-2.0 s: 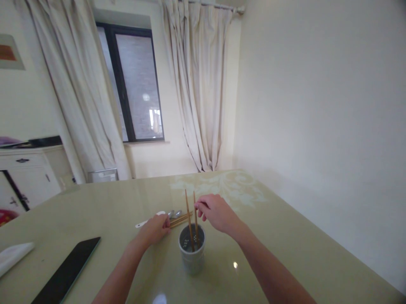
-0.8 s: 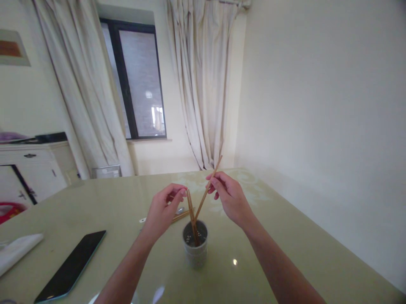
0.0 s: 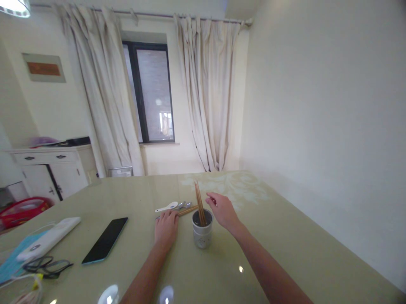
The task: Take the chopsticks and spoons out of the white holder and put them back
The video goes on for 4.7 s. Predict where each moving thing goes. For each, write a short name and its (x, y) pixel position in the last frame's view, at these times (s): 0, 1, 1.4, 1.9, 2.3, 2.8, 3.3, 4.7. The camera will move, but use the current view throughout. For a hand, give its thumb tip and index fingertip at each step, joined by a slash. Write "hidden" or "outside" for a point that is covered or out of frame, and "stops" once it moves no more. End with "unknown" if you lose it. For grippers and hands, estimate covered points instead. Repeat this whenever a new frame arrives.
wooden chopstick: hidden (177, 204) (214, 207) (220, 198) (207, 200) (206, 202) (206, 202) hidden
wooden chopstick: hidden hidden hidden hidden hidden (179, 216) (209, 212) (206, 199)
wooden chopstick: hidden hidden hidden hidden hidden hidden (177, 211) (200, 214)
left hand: (176, 216)/(177, 215) (175, 210)/(177, 210) (198, 225)/(205, 216) (174, 217)/(177, 213) (175, 218)/(178, 218) (175, 215)/(177, 218) (195, 223)/(200, 217) (189, 222)/(194, 215)
right hand: (207, 198)/(203, 198) (210, 212)/(206, 212) (210, 212)/(204, 212) (219, 202)/(217, 204) (208, 207)/(207, 211) (209, 210)/(210, 212) (206, 216)/(201, 215) (206, 219)/(203, 214)

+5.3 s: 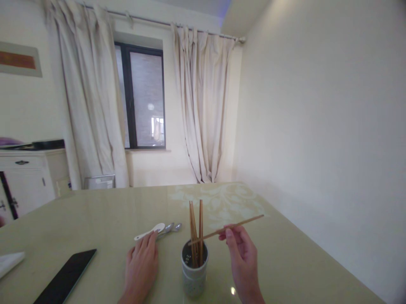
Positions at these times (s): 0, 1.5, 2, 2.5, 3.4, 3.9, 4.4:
large metal spoon: (165, 230) (210, 244) (212, 234) (195, 238) stops
long thin metal spoon: (169, 231) (169, 231) (169, 231) (171, 235) hidden hidden (220, 236)
left hand: (151, 244)/(156, 232) (185, 263)/(192, 249) (188, 260)/(193, 250) (159, 251)/(164, 240) unknown
right hand: (228, 230)/(224, 229) (214, 247)/(206, 252) (216, 236)/(214, 244) (208, 243)/(205, 248) unknown

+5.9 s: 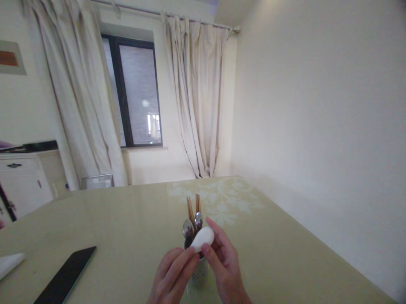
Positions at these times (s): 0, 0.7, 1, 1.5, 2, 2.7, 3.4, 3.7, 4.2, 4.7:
white utensil holder: (199, 267) (197, 253) (203, 241) (243, 216) (244, 219) (244, 219) (234, 219) (198, 238) (193, 248) (190, 253)
white ceramic spoon: (201, 241) (187, 236) stops
left hand: (183, 268)/(195, 254) (205, 264)/(195, 229) (209, 254)/(204, 233) (209, 256)/(201, 234) (205, 255)/(205, 257) (206, 258)/(207, 264) (204, 248)/(197, 266) (189, 233)/(188, 225) (187, 234)/(187, 228) (197, 194)/(196, 195)
right hand: (207, 246)/(207, 221) (206, 237)/(202, 219) (198, 242)/(212, 211) (235, 211)/(247, 201) (191, 267)/(188, 235) (190, 265)/(183, 247) (240, 210)/(236, 208) (204, 224)/(201, 222) (191, 239)/(191, 232) (188, 247)/(191, 237)

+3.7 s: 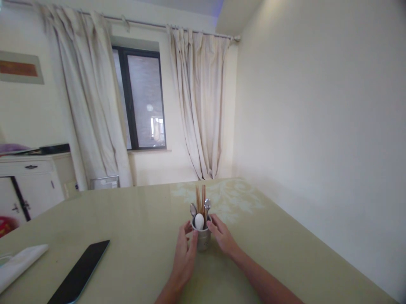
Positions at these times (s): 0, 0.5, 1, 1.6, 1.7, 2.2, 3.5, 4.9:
white utensil holder: (202, 235) (197, 243) (195, 248) stops
bunch of wooden chopsticks: (200, 203) (200, 203) (198, 212) (197, 211) (195, 209) (161, 188) (171, 209) (163, 211)
left hand: (193, 229)/(192, 223) (191, 230)/(191, 225) (201, 193)/(200, 194) (195, 187)/(195, 200) (192, 185)/(193, 197) (148, 171)/(151, 177) (177, 202)/(178, 201) (172, 202)/(171, 202)
right hand: (208, 221)/(204, 220) (196, 234)/(195, 229) (193, 242)/(195, 234) (193, 237)/(199, 234) (193, 237)/(200, 234) (193, 240)/(201, 235) stops

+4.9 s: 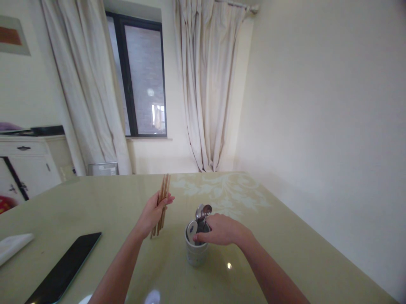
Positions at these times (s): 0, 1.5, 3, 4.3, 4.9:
large metal spoon: (199, 215) (199, 215) (199, 215) (200, 212) (199, 192)
long thin metal spoon: (207, 212) (207, 212) (203, 193) (169, 212) (175, 213)
bunch of wooden chopsticks: (161, 206) (163, 221) (172, 221) stops
left hand: (172, 195)/(170, 195) (176, 222)/(174, 214) (193, 196)/(196, 191) (162, 213)/(166, 215) (181, 193)/(185, 189)
right hand: (193, 238)/(204, 235) (193, 240)/(202, 235) (221, 182)/(222, 194) (200, 206)/(200, 208) (212, 185)/(214, 188)

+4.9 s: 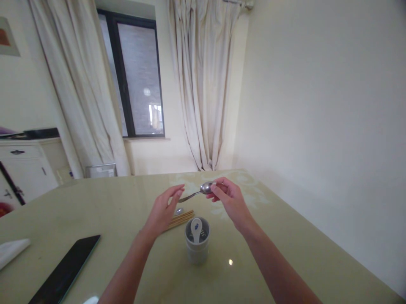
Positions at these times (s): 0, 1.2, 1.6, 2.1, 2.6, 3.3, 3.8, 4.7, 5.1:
white utensil holder: (197, 241) (197, 241) (197, 241) (197, 241) (198, 243) (203, 233) stops
white ceramic spoon: (197, 230) (198, 227) (203, 200) (157, 209) (158, 212) (152, 217) stops
large metal spoon: (199, 192) (170, 211) stops
wooden chopstick: hidden hidden hidden hidden hidden (172, 221) (197, 212) (199, 209) (199, 209)
left hand: (180, 193)/(184, 189) (169, 196)/(172, 195) (201, 204)/(203, 191) (155, 212)/(156, 213) (159, 213)/(161, 211) (175, 225)/(175, 227) (200, 197)/(197, 197) (172, 227)/(175, 226) (175, 225)/(177, 227)
right hand: (211, 185)/(213, 187) (204, 217)/(204, 217) (209, 194)/(213, 197) (195, 223)/(197, 214) (194, 255)/(194, 227) (198, 239)/(202, 215) (202, 194)/(197, 195) (210, 195)/(210, 205) (192, 214)/(194, 204)

